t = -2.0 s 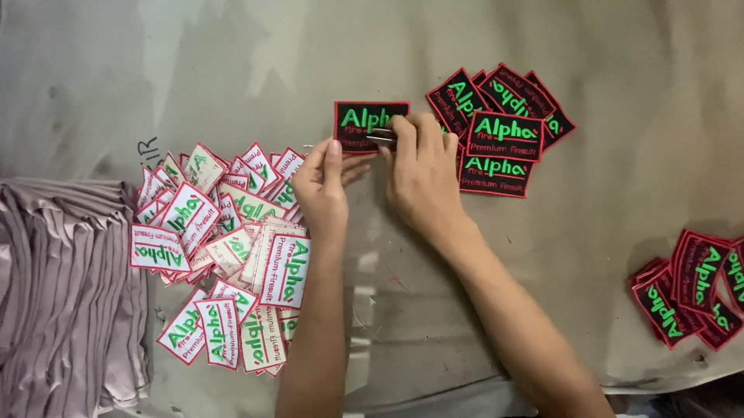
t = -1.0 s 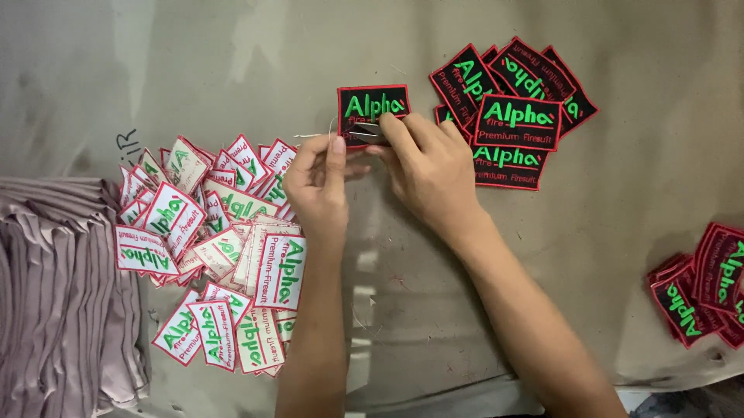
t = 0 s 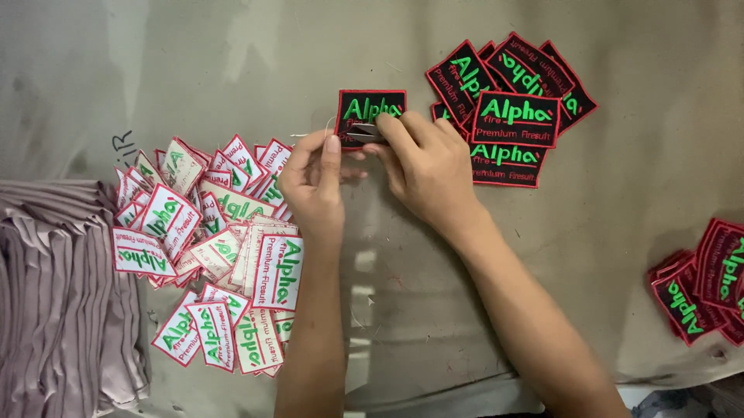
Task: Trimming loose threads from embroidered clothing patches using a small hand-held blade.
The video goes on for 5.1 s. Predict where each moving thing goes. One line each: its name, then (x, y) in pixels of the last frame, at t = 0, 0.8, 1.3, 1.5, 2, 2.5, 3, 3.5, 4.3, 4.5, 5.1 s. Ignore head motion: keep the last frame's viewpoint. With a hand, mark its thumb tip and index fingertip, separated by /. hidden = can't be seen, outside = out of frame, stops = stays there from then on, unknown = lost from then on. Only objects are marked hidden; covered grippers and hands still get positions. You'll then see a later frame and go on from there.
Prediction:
small metal thread snips: (370, 132) (367, 140) (366, 140) (366, 141) (361, 143) (361, 146) (363, 143) (366, 141) (366, 147) (365, 148) (368, 139)
left hand: (331, 140)/(343, 132) (331, 140)/(345, 137) (330, 138)/(343, 135) (331, 138)/(341, 138) (328, 135)/(338, 144) (329, 135)/(341, 146) (332, 134)/(343, 141) (337, 138)/(349, 144) (330, 140)/(343, 144) (331, 140)/(345, 150) (329, 136)/(339, 137)
right hand: (370, 143)/(375, 125) (366, 153)/(370, 135) (368, 147)/(372, 137) (366, 149)/(372, 133) (368, 146)/(366, 134) (365, 148)/(371, 144) (370, 144)/(373, 140) (369, 145)/(373, 137) (366, 156)/(372, 144) (365, 157)/(373, 147) (368, 146)/(376, 134)

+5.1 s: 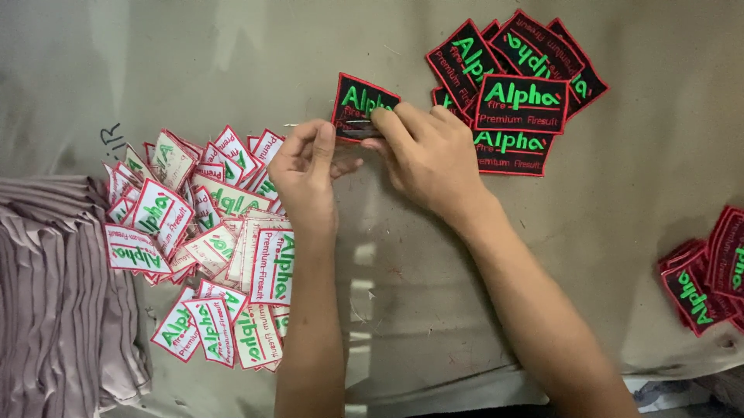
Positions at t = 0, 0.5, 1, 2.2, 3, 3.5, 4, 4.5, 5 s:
small metal thread snips: (365, 128) (365, 127) (368, 129) (362, 135) (389, 131) (370, 116) stops
left hand: (324, 126)/(335, 127) (324, 127)/(338, 130) (325, 127)/(341, 134) (328, 130)/(343, 132) (341, 133)/(338, 119) (334, 117)/(344, 106) (333, 120)/(345, 107) (349, 124)/(356, 112) (344, 124)/(347, 111)
right hand: (366, 136)/(373, 123) (368, 134)/(372, 120) (363, 138)/(371, 123) (365, 140)/(368, 134) (377, 142)/(394, 118) (371, 132)/(383, 111) (368, 136)/(381, 114) stops

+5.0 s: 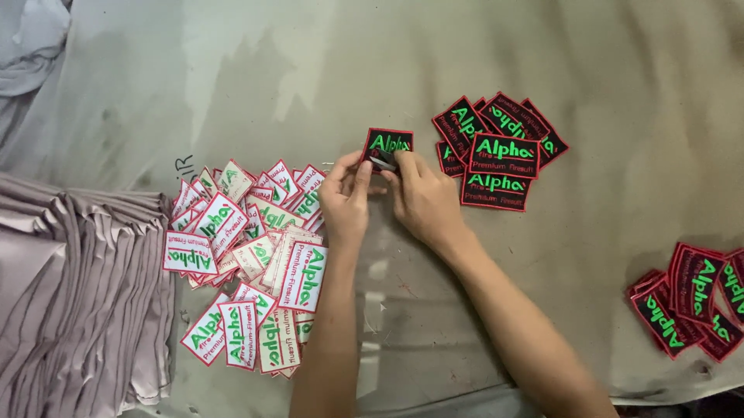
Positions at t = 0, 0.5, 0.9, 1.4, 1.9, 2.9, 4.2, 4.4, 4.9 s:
black Alpha patch with red border: (388, 149) (393, 151) (394, 152) (398, 154) (396, 159) (390, 154) (387, 155) (383, 165) (378, 165)
right hand: (383, 173)/(395, 161) (389, 170)/(401, 159) (392, 170)/(401, 159) (389, 172)/(401, 161) (401, 167)/(408, 163) (392, 177)/(398, 172) (396, 168)/(407, 158) stops

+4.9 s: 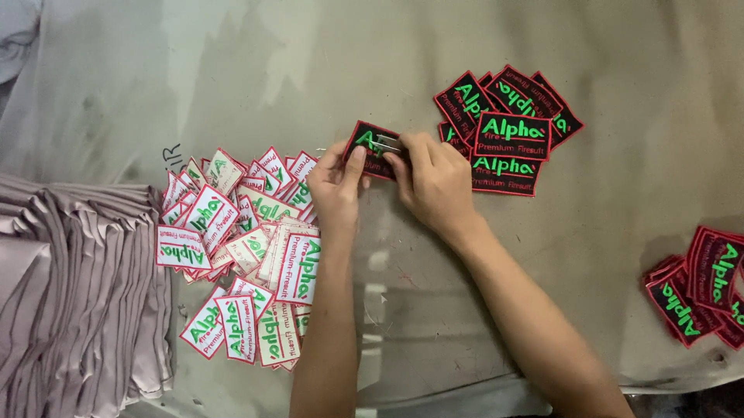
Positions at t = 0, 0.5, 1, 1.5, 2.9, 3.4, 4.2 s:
black Alpha patch with red border: (374, 149) (385, 132) (380, 141) (383, 137) (376, 118) (376, 121) (383, 126)

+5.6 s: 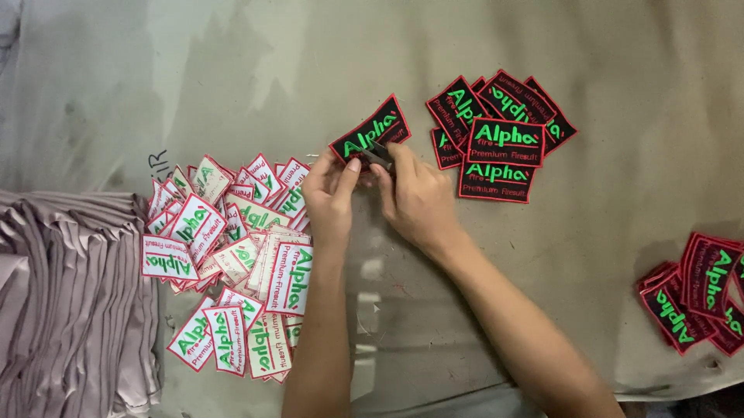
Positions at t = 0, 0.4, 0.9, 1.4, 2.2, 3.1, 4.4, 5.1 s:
left hand: (358, 160)/(358, 147) (364, 167)/(365, 145) (365, 165)/(367, 149) (359, 162)/(363, 146) (356, 158)/(364, 153) (362, 160)/(367, 154) (369, 162)/(373, 157) (345, 151)/(351, 146)

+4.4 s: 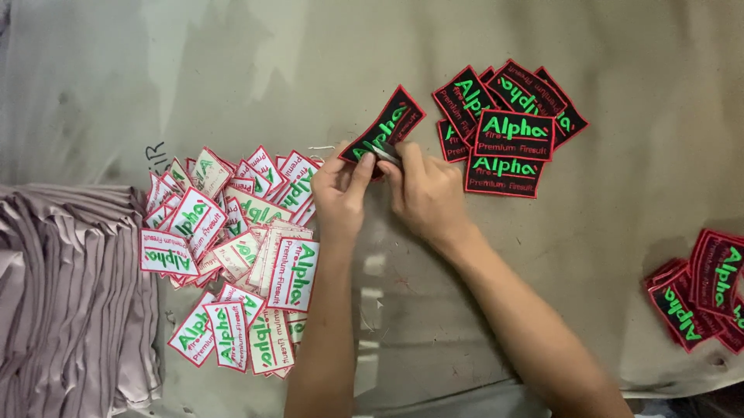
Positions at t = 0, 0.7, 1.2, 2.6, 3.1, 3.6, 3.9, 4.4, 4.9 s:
black Alpha patch with red border: (384, 130) (367, 122) (368, 130) (369, 128) (354, 121) (354, 121) (358, 127) (359, 125) (349, 134)
small metal thread snips: (388, 154) (393, 148) (389, 147) (392, 146) (386, 150) (387, 148) (389, 149) (382, 149) (423, 133)
left hand: (373, 155)/(377, 150) (348, 144)/(354, 139) (364, 153)/(356, 147) (363, 151)/(350, 148) (338, 144)/(333, 137) (338, 147)/(333, 137) (366, 149)/(346, 140) (361, 149)/(346, 143) (347, 147)/(338, 148)
right hand: (384, 163)/(397, 153) (383, 158)/(399, 144) (385, 161)/(394, 148) (394, 159)/(394, 161) (380, 160)/(394, 148) (382, 158)/(397, 147) (382, 160)/(397, 150) (380, 163)/(391, 154) (414, 140)/(419, 139)

